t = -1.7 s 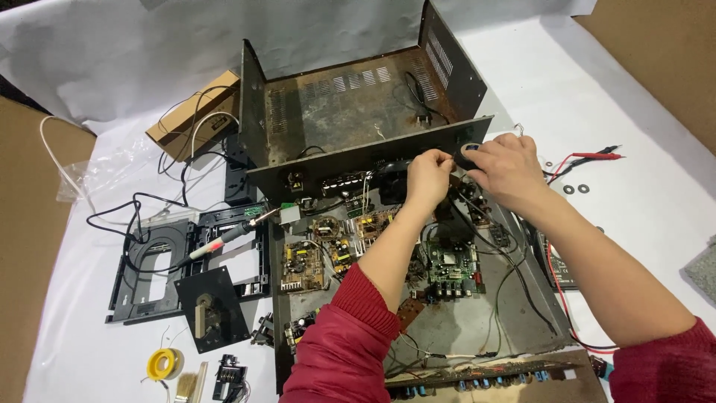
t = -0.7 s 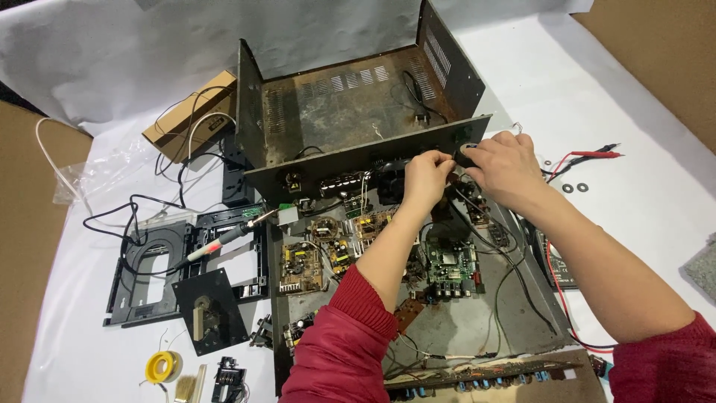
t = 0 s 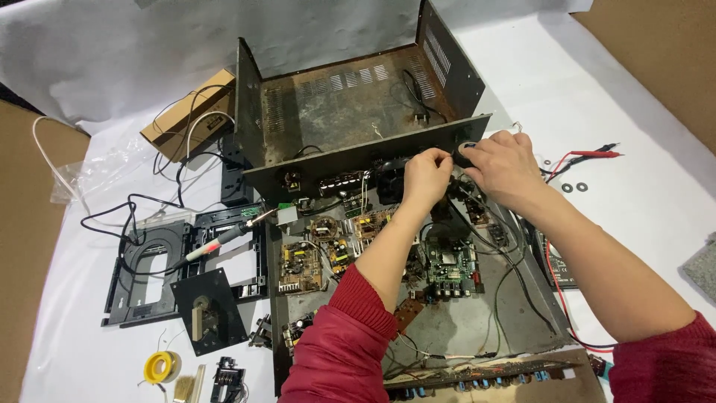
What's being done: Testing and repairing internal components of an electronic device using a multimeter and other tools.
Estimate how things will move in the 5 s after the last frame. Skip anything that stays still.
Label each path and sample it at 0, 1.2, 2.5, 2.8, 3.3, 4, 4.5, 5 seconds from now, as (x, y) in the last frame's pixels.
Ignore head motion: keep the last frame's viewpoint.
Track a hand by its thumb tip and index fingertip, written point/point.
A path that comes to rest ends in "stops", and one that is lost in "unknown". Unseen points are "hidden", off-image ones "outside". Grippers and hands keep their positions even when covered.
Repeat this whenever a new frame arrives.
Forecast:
right hand: (466, 169)/(467, 153) (472, 145)/(476, 158) (458, 133)/(470, 136) (463, 132)/(472, 136) (457, 147)/(466, 144) (456, 167)/(462, 160) (458, 164)/(463, 160) (459, 160)/(464, 153)

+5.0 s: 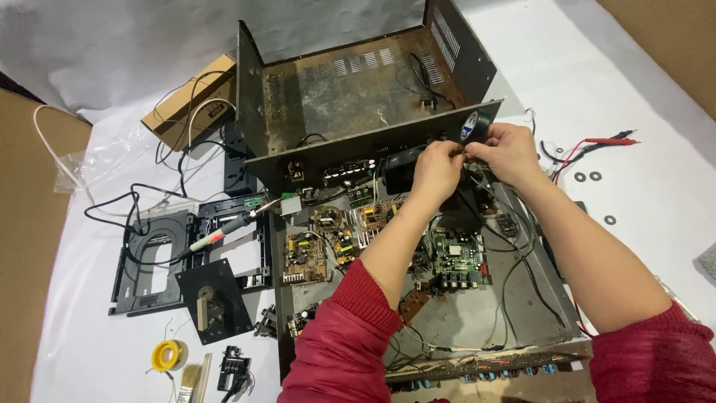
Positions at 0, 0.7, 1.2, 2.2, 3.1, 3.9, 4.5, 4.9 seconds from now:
black electrical tape roll: (474, 128) (475, 125) (473, 128) (474, 149) (485, 153) (485, 152) (481, 142) (481, 148)
right hand: (467, 150)/(473, 143) (466, 149)/(472, 142) (471, 147)/(468, 148) (458, 163)/(469, 155) (501, 169)/(487, 155) (483, 143)/(497, 121) (467, 155)/(487, 127) (480, 147)/(474, 128)

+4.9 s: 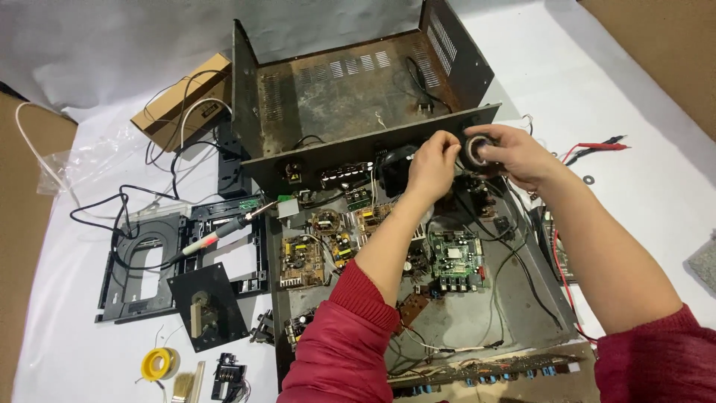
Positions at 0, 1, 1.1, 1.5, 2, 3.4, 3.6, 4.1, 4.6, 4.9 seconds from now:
black electrical tape roll: (479, 152) (481, 141) (481, 140) (480, 140) (508, 113) (489, 148) (487, 149) (479, 146) stops
right hand: (478, 151)/(472, 132) (469, 154)/(473, 151) (470, 153)/(476, 150) (466, 151)/(477, 152) (511, 120)/(516, 123) (479, 160)/(485, 155) (479, 158)/(485, 153) (472, 158)/(478, 151) stops

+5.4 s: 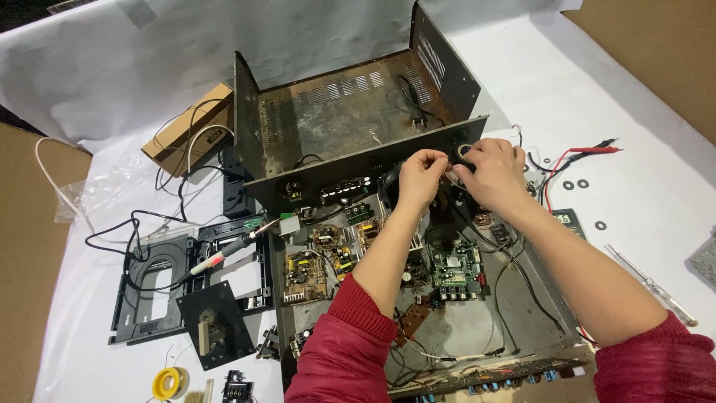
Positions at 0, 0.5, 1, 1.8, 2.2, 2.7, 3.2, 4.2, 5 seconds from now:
black electrical tape roll: (465, 156) (465, 155) (462, 154) (469, 145) (456, 143) (451, 148) (458, 139) (444, 156) (631, 234)
thin spliced wire: (451, 168) (453, 169) (449, 166) (459, 168) (456, 168) (446, 169) (451, 166) (448, 180) (465, 163)
right hand: (460, 168)/(466, 160) (459, 168)/(465, 160) (456, 167)/(462, 160) (464, 163)/(461, 149) (460, 168)/(450, 140) (441, 166)/(445, 153) (449, 161)/(457, 151) (451, 176)/(452, 166) (642, 250)/(652, 237)

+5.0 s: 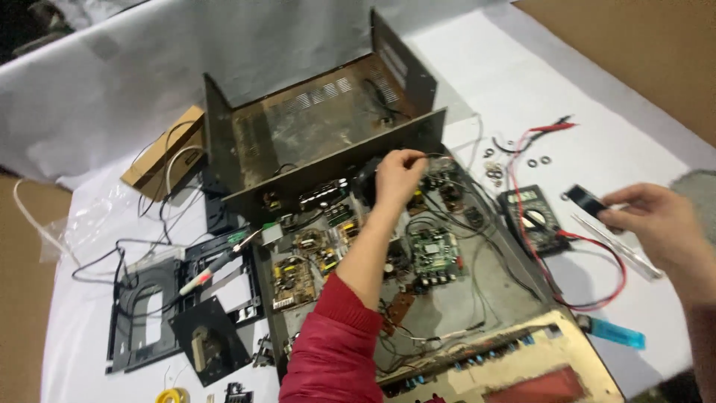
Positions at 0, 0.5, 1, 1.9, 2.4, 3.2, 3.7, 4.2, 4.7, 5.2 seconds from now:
black electrical tape roll: (586, 201) (693, 245) (661, 230) (641, 236) (606, 286) hidden hidden hidden hidden hidden
thin spliced wire: (431, 156) (425, 159) (414, 159) hidden hidden hidden hidden hidden hidden hidden
left hand: (423, 160)/(426, 159) (399, 161)/(409, 167) (392, 168)/(394, 169) (349, 268)/(293, 178) outside outside outside outside outside outside
right hand: (601, 216)/(608, 202) (679, 266)/(680, 259) (645, 249)/(645, 244) (638, 223)/(634, 225) (434, 375)/(426, 360) (447, 368)/(438, 353) (446, 360)/(435, 351) (444, 356)/(431, 345) (450, 353)/(434, 340) (446, 352)/(433, 340)

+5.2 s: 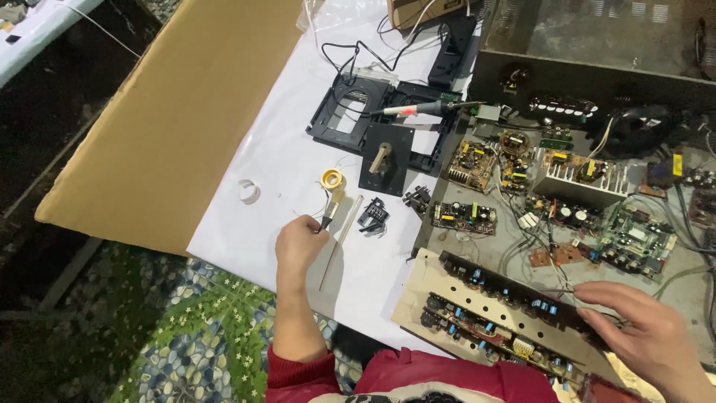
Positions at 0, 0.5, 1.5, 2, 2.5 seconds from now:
translucent glue stick: (340, 242) (340, 242) (465, 295) (541, 327) hidden
left hand: (318, 238)/(321, 235) (323, 229)/(321, 227) (429, 264)/(432, 254) (452, 256)/(453, 246) (355, 224)/(358, 216)
right hand: (582, 315)/(577, 297) (582, 313)/(577, 297) (560, 325)/(555, 298) (592, 285)/(591, 257) (690, 317)/(684, 306)

